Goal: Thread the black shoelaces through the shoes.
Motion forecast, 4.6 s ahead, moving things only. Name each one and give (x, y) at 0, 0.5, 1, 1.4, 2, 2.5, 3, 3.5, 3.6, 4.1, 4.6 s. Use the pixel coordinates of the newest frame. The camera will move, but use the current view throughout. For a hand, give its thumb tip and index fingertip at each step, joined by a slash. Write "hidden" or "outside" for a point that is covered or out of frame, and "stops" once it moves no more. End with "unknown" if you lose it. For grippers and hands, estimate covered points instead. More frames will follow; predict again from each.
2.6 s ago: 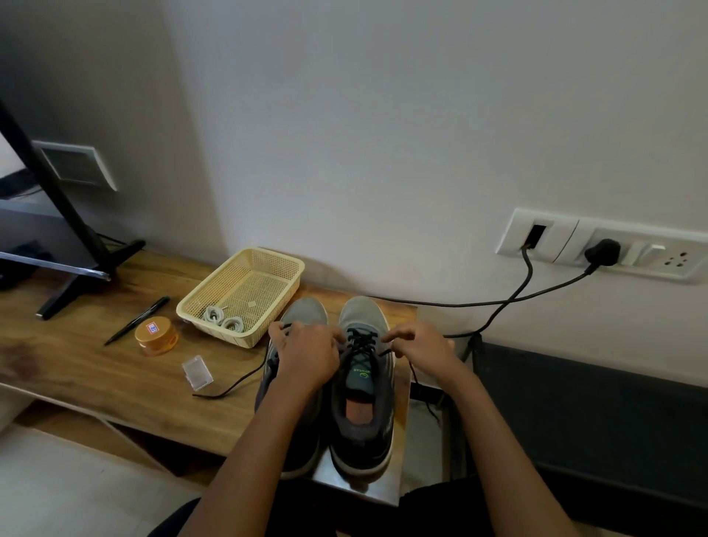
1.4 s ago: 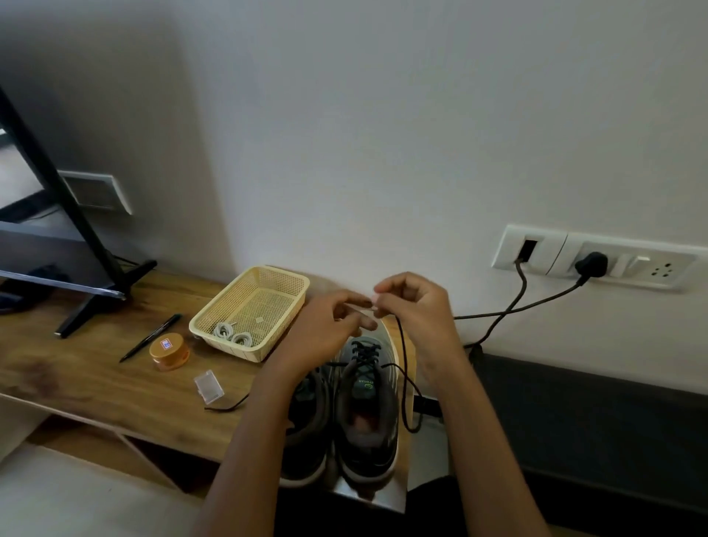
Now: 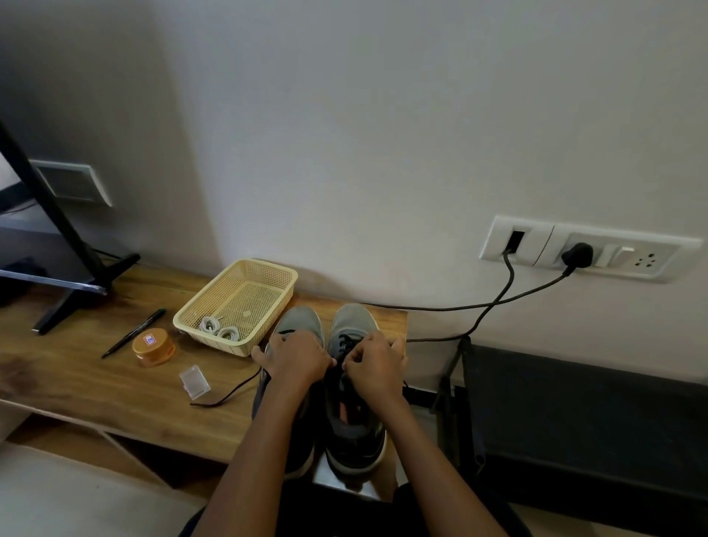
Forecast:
left hand: (334, 355)/(319, 358) (328, 356)/(324, 367) (323, 360)/(315, 360) (327, 364)/(319, 356) (330, 360)/(316, 360) (328, 348)/(332, 342) (318, 339)/(321, 347) (232, 283)/(231, 283) (185, 282)/(185, 276) (325, 356)/(329, 352) (267, 305)/(266, 311)
right hand: (351, 353)/(350, 363) (353, 357)/(351, 360) (342, 359)/(345, 363) (340, 361)/(341, 365) (340, 359)/(342, 362) (354, 362)/(370, 344) (373, 375)/(393, 357) (373, 381)/(403, 357) (368, 381)/(402, 357) (360, 351)/(373, 354) (364, 353)/(375, 347)

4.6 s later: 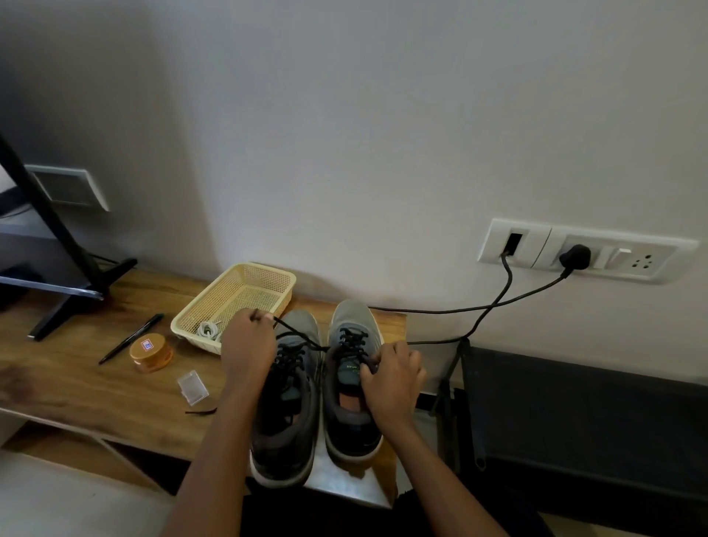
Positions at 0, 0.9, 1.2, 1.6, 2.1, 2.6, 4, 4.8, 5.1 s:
black shoelace: (346, 347) (350, 344) (346, 340) (349, 328) (346, 331) (354, 345) stops
left hand: (265, 310)/(264, 316) (325, 337)/(324, 341) (310, 268)/(320, 280) (283, 179)/(296, 212) (331, 212)/(333, 198) (344, 345)/(351, 346) (356, 347)/(354, 347) (357, 375)/(350, 364) (354, 363)/(349, 365)
right hand: (363, 357)/(373, 351) (358, 337)/(359, 339) (376, 332)/(380, 338) (373, 329)/(374, 337) (354, 358)/(369, 360) (361, 356)/(369, 363) (373, 356)/(369, 359) stops

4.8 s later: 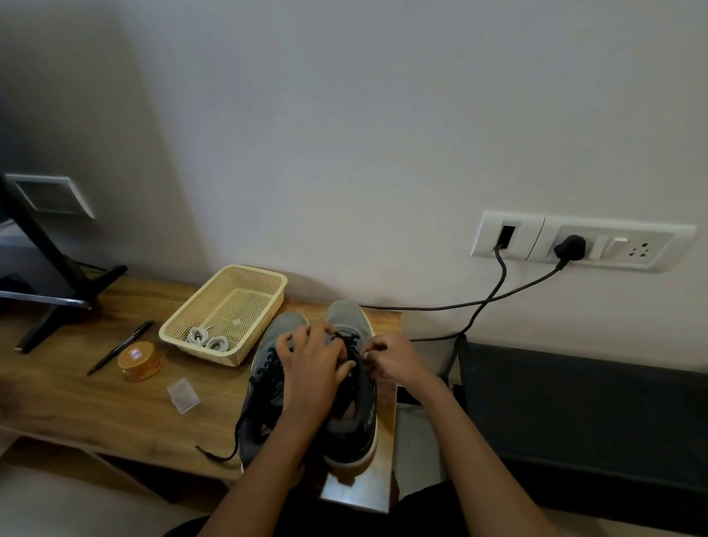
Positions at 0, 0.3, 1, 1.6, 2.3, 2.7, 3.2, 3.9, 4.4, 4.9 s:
left hand: (350, 377)/(342, 366) (346, 365)/(342, 367) (342, 360)/(338, 342) (322, 364)/(334, 341) (308, 379)/(309, 336) (293, 345)/(301, 357) (288, 343)/(297, 354) (309, 341)/(314, 350) (338, 325)/(342, 325) (338, 333)/(343, 326)
right hand: (367, 354)/(360, 359) (367, 358)/(358, 362) (369, 350)/(368, 358) (429, 352)/(421, 353) (365, 359)/(356, 355) (371, 357)/(375, 366) (472, 384)/(476, 382) (372, 354)/(366, 357) (355, 333)/(356, 346) (355, 337)/(355, 336)

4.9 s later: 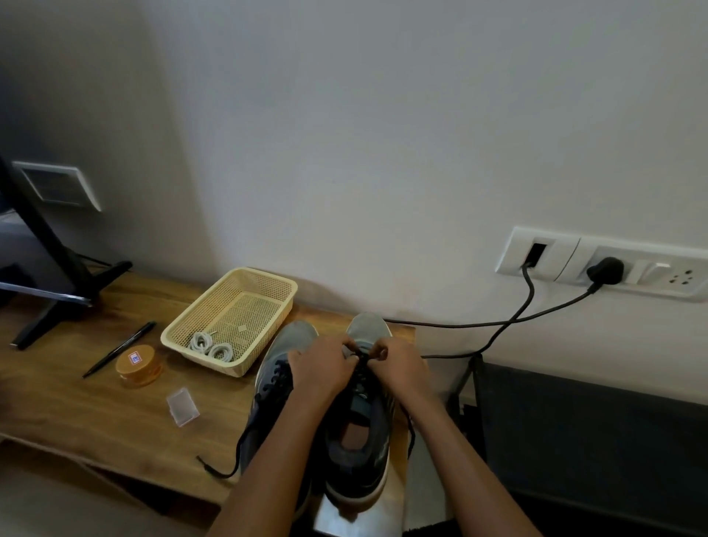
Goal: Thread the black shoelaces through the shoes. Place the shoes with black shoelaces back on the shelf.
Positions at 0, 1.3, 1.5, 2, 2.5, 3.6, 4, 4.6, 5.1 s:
grey sneaker: (277, 414) (277, 414) (277, 414) (277, 414) (277, 414) (277, 414) (284, 422) (338, 377) (515, 232)
grey sneaker: (360, 410) (360, 446) (360, 446) (360, 446) (360, 415) (359, 412) (362, 410) (412, 353) (659, 224)
black shoelace: (363, 359) (369, 413) (369, 422) (361, 381) (356, 391) (357, 401) (363, 392) (427, 346) outside
left hand: (352, 349)/(357, 342) (359, 321)/(368, 334) (373, 324)/(394, 320) (355, 383)/(360, 372) (313, 395)/(328, 385) (318, 376)/(330, 373) (278, 504)/(276, 463) (344, 500)/(348, 482) (586, 491)/(598, 456)
right hand: (370, 355)/(369, 353) (392, 354)/(388, 345) (359, 352)/(351, 336) (362, 336)/(361, 339) (351, 412)/(356, 421) (381, 393)/(373, 395) (335, 479)/(359, 428) (424, 473)/(414, 433) (668, 449)/(685, 436)

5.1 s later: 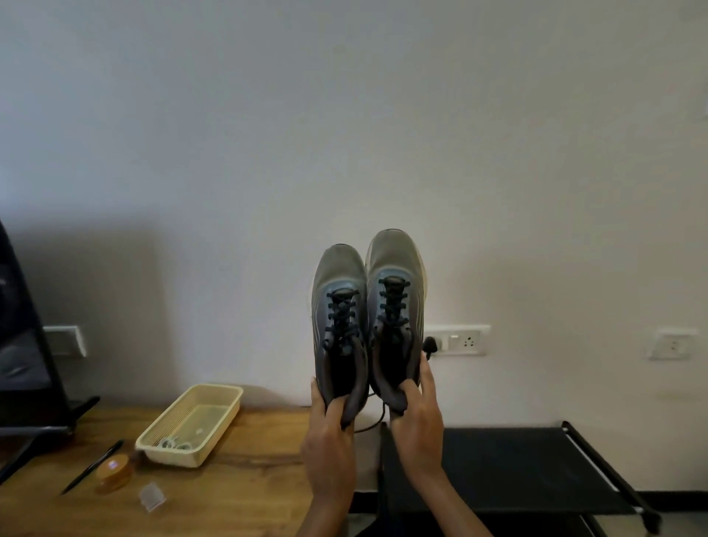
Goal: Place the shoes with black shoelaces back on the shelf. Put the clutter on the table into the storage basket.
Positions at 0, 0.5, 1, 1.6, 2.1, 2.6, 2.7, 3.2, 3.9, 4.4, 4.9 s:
grey sneaker: (340, 330) (402, 318) (423, 424) (419, 462) (419, 470) (422, 464) (422, 464) (422, 464) (422, 464) hidden hidden
grey sneaker: (395, 319) (453, 310) (461, 425) (459, 473) (457, 469) (461, 460) (461, 460) (461, 460) hidden hidden hidden
black shoelace: (393, 302) (460, 293) (462, 400) (454, 440) (452, 436) (446, 443) (446, 443) hidden hidden hidden hidden
small clear plastic box: (152, 496) (152, 496) (152, 496) (152, 496) (152, 496) (152, 496) (152, 496) (155, 489) (152, 455) (192, 427) (187, 442)
round orange jar: (113, 472) (113, 472) (113, 472) (113, 472) (113, 472) (113, 472) (113, 472) (113, 472) (113, 472) (112, 465) (97, 461)
left hand: (365, 431)/(360, 410) (431, 421)/(429, 400) (443, 483)/(438, 474) (437, 489)/(429, 481) (439, 489)/(416, 465) (323, 423)/(323, 418) (284, 433)/(286, 428) (167, 493)/(150, 484) (159, 453)/(143, 440) (126, 459)/(89, 449) (111, 459)/(78, 462)
right hand: (393, 406)/(388, 395) (452, 394)/(453, 385) (471, 473)/(467, 456) (475, 510)/(471, 494) (460, 480)/(466, 449) (335, 426)/(332, 423) (297, 440)/(292, 437) (210, 465)/(201, 461) (194, 453)/(186, 444) (203, 418)/(198, 421) (185, 416)/(183, 417)

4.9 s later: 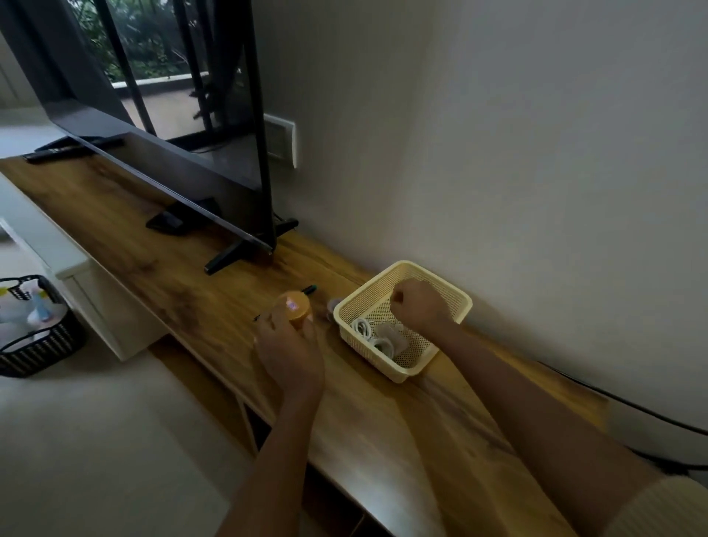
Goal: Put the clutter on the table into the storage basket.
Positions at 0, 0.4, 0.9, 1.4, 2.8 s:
round orange jar: (293, 308) (360, 274) (384, 304) stops
black pen: (304, 292) (304, 292) (304, 292) (294, 298) (430, 341)
left hand: (308, 316)/(276, 300) (354, 297)/(312, 255) (325, 326)/(312, 310) (286, 311)/(270, 285) (409, 333)/(413, 336)
right hand: (395, 301)/(391, 300) (354, 291)/(358, 258) (375, 313)/(388, 289) (317, 297)/(323, 302) (437, 306)/(431, 311)

